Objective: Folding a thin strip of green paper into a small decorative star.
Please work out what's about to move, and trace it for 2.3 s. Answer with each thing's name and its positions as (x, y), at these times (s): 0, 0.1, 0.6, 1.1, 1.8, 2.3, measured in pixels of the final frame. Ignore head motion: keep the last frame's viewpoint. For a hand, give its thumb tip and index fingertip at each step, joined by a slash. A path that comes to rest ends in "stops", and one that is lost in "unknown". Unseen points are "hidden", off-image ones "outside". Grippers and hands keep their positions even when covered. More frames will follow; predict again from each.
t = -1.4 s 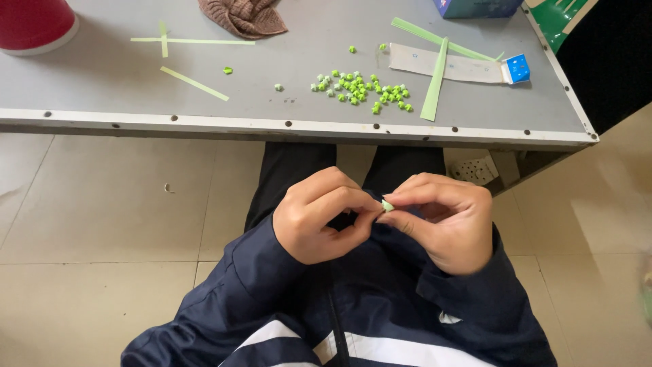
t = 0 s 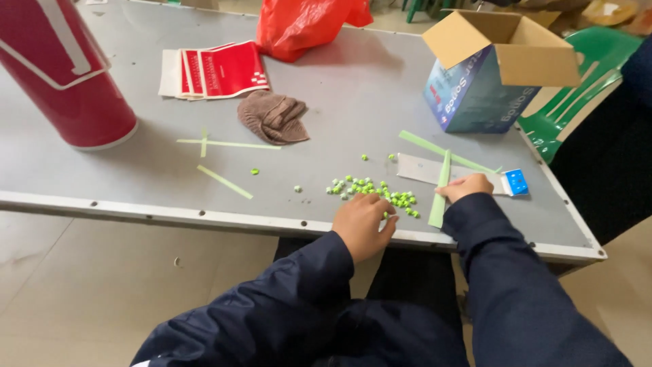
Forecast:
thin green paper strip: (441, 189) (442, 189) (451, 196) (475, 206) (526, 208) (579, 178)
stack of green paper strips: (440, 191) (440, 191) (440, 191) (461, 196) (488, 194) (488, 194)
left hand: (394, 221)/(390, 216) (398, 224)/(393, 221) (431, 216)/(427, 211) (453, 222)/(452, 213) (472, 182)/(474, 178) (495, 160)/(489, 169)
right hand: (444, 190)/(451, 187) (444, 188)/(450, 186) (456, 197)/(458, 200) (480, 214)/(478, 215) (513, 210)/(507, 213) (564, 207)/(563, 212)

